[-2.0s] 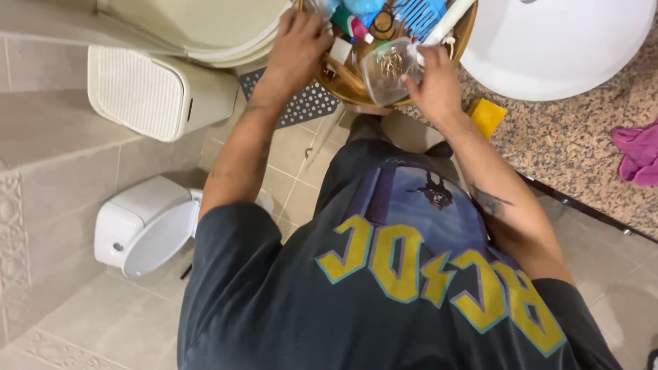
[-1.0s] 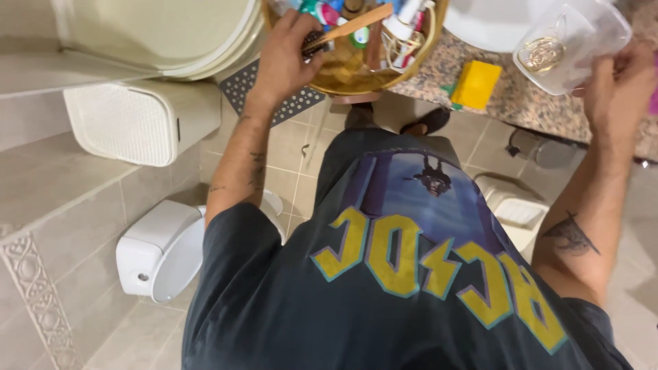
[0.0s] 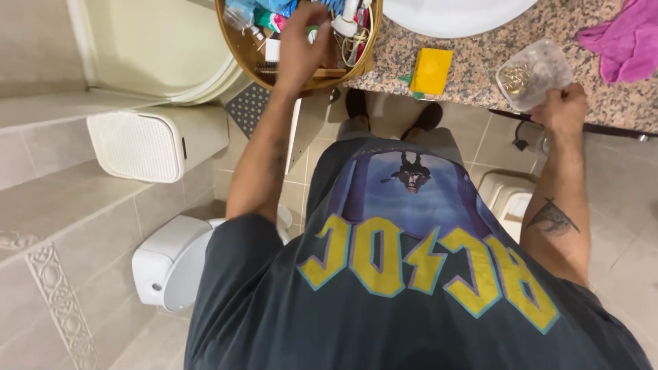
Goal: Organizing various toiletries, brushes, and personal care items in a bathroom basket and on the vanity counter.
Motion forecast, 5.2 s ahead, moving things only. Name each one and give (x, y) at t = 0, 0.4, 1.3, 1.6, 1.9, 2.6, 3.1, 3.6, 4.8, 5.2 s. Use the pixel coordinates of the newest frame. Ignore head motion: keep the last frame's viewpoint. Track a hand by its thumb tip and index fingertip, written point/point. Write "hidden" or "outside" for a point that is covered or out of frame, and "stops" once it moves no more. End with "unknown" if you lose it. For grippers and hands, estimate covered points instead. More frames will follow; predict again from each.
clear plastic container: (534, 75) outside stops
electric toothbrush with corded charger: (349, 14) outside (218, 138) (297, 190) (464, 185) outside outside outside hidden hidden
left hand: (327, 26)/(322, 11) (330, 4)/outside (291, 161)/(276, 113) (347, 169)/(338, 142) (437, 189)/(447, 169) outside outside outside outside outside
right hand: (552, 86)/(550, 88) (544, 83)/(556, 81) (382, 16)/(344, 28) (409, 39)/(394, 25) (498, 149)/(496, 135) outside outside outside outside outside

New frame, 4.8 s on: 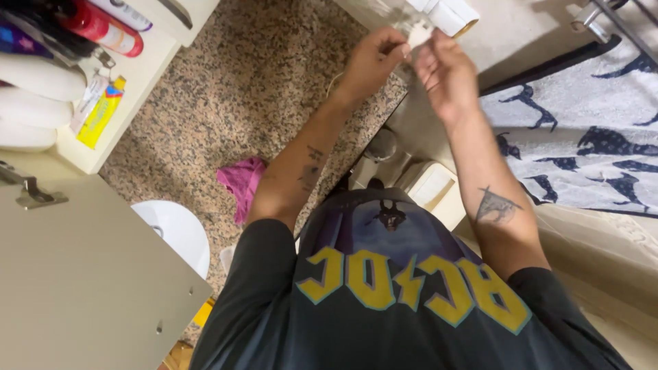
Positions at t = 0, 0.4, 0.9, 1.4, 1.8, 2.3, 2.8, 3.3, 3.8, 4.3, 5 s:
electric toothbrush with corded charger: hidden hidden hidden (351, 102) (351, 102) (351, 102) (361, 91) (370, 80) (390, 21) (364, 28) hidden
left hand: (406, 46)/(405, 45) (404, 53)/(408, 50) (426, 48)/(419, 50) (431, 43)/(425, 45) (433, 45)/(429, 46) (439, 39)/(435, 40) (376, 56)/(367, 39) (375, 95)/(362, 66) (387, 38)/(384, 19) (334, 137)/(325, 121) (211, 347)/(205, 345)
right hand: (430, 49)/(429, 33) (458, 40)/(441, 51) (472, 34)/(453, 48) (467, 41)/(452, 52) (471, 42)/(455, 54) (464, 39)/(449, 53) (467, 60)/(455, 73) (452, 159)/(443, 163) (468, 178)/(460, 181) (406, 166)/(402, 170) (264, 251)/(267, 254)

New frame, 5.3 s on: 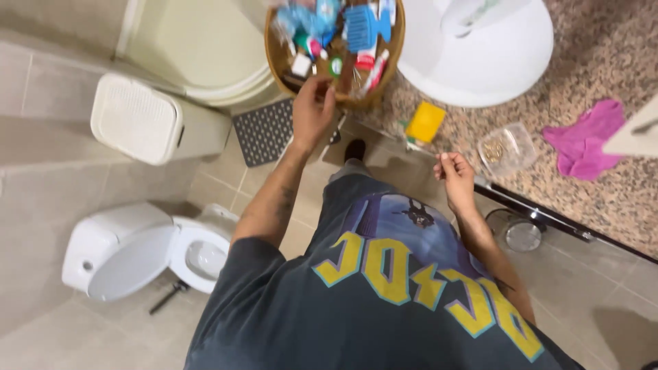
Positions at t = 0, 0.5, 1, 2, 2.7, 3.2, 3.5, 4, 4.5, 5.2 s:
round wooden basket with strap: (334, 43) (329, 46) (312, 41) (317, 51) stops
light blue plastic pack: (306, 21) (306, 21) (306, 21) (306, 21) (306, 21) (306, 21) (303, 32) (320, 64) (371, 59) (413, 127)
left hand: (330, 87)/(327, 77) (329, 66)/(327, 61) (237, 48)/(236, 49) (312, 89)/(316, 88) (308, 73)/(316, 76) (297, 47)/(297, 35) (280, 33)/(283, 27) (301, 41)/(303, 41) (331, 64)/(332, 55) (310, 81)/(316, 80)
right hand: (444, 155)/(437, 158) (423, 137)/(418, 140) (385, 104)/(383, 109) (375, 115)/(375, 117) (374, 104)/(373, 108) (363, 108)/(356, 115) (391, 113)/(385, 117) (317, 78)/(335, 56) (363, 64)/(382, 67) (434, 110)/(444, 118)

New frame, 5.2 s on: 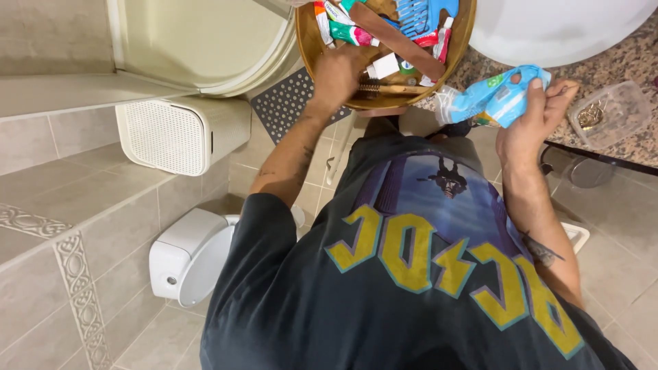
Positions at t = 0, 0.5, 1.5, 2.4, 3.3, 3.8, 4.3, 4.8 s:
light blue plastic pack: (496, 98) (474, 81) (393, 63) (374, 41) (396, 52) stops
white cotton swab: hidden hidden (416, 74) (396, 81) (528, 132) (522, 124) (484, 136) hidden
green tube with pink cap: (352, 34) (352, 34) (352, 34) (352, 34) (352, 34) (352, 34) (339, 29) hidden
left hand: (356, 65)/(361, 62) (354, 49)/(341, 45) outside (341, 80)/(343, 78) (339, 41)/(336, 10) (325, 45)/(332, 32) (330, 42)/(327, 20) (340, 34)/(349, 13)
right hand: (535, 81)/(549, 89) (510, 69)/(523, 74) (425, 40)/(419, 45) (395, 37)/(383, 57) (548, 102)/(531, 122) (546, 93)/(527, 110) (518, 99)/(500, 111) (448, 90)/(447, 106)

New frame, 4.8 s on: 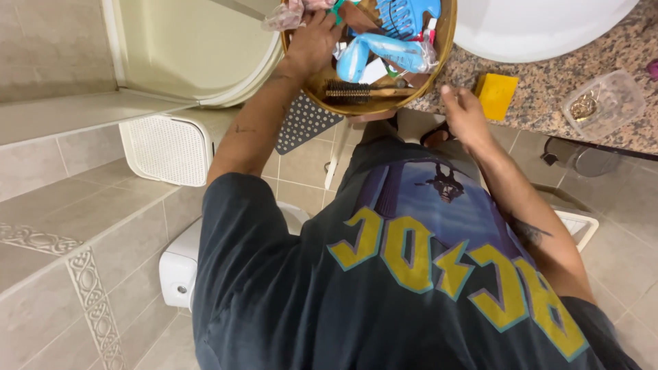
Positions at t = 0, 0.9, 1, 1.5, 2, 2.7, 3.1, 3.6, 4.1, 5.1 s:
round wooden basket with strap: (369, 47) (368, 43) (368, 36) (368, 33) (366, 36) (367, 34) (370, 41) (388, 58) stops
light blue plastic pack: (378, 54) (378, 54) (378, 54) (378, 54) (378, 54) (410, 75) (410, 78) (335, 14) (403, 77) (511, 105)
white cotton swab: hidden hidden hidden hidden hidden hidden hidden (469, 81) (428, 95) (544, 114)
pink crumpled plastic bag: (293, 13) (293, 13) (293, 13) (293, 13) (293, 13) (293, 13) (293, 13) (293, 13) (293, 13) (336, 66)
left hand: (335, 39)/(343, 18) outside outside (319, 74)/(323, 65) (337, 67)/(338, 45) (376, 107)/(382, 68) (373, 89)/(382, 71) (317, 23)/(314, 11) (371, 71)/(375, 52) (338, 46)/(330, 19)
right hand: (446, 88)/(447, 105) (428, 78)/(438, 82) (427, 77)/(435, 79) (428, 74)/(437, 79) (428, 75)/(436, 81) (424, 79)/(431, 84) (442, 66)/(451, 71) (446, 73)/(451, 70) (401, 102)/(414, 93) (512, 103)/(523, 106)

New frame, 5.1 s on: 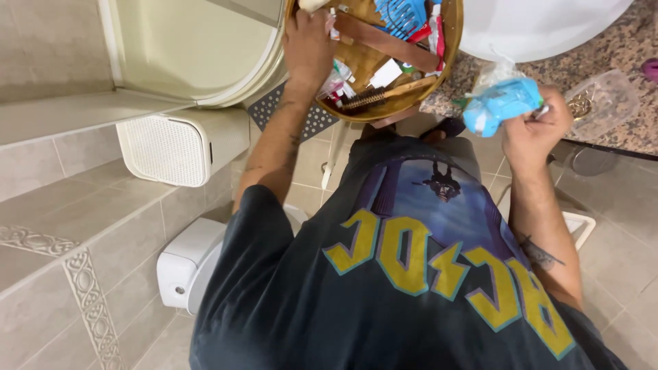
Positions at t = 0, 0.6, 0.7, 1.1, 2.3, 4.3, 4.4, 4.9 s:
light blue plastic pack: (502, 101) (537, 116) (542, 115) (541, 110) (543, 101) (541, 113) (541, 112) (417, 63)
white cotton swab: (541, 111) (570, 130) (575, 130) (571, 126) (574, 115) (571, 126) (572, 125) hidden
pink crumpled plastic bag: (331, 62) (325, 36) (325, 36) (325, 36) (342, 61) (345, 84) hidden hidden
left hand: (334, 41)/(325, 14) (369, 43)/(378, 39) (351, 32)/(359, 25) (359, 79)/(369, 52) (334, 50)/(316, 28) unknown
right hand: (509, 99)/(519, 102) (544, 110)/(556, 103) (549, 110)/(567, 101) (547, 110)/(564, 98) (550, 99)/(567, 90) (549, 108)/(559, 105) (550, 107)/(560, 104) (424, 61)/(432, 58)

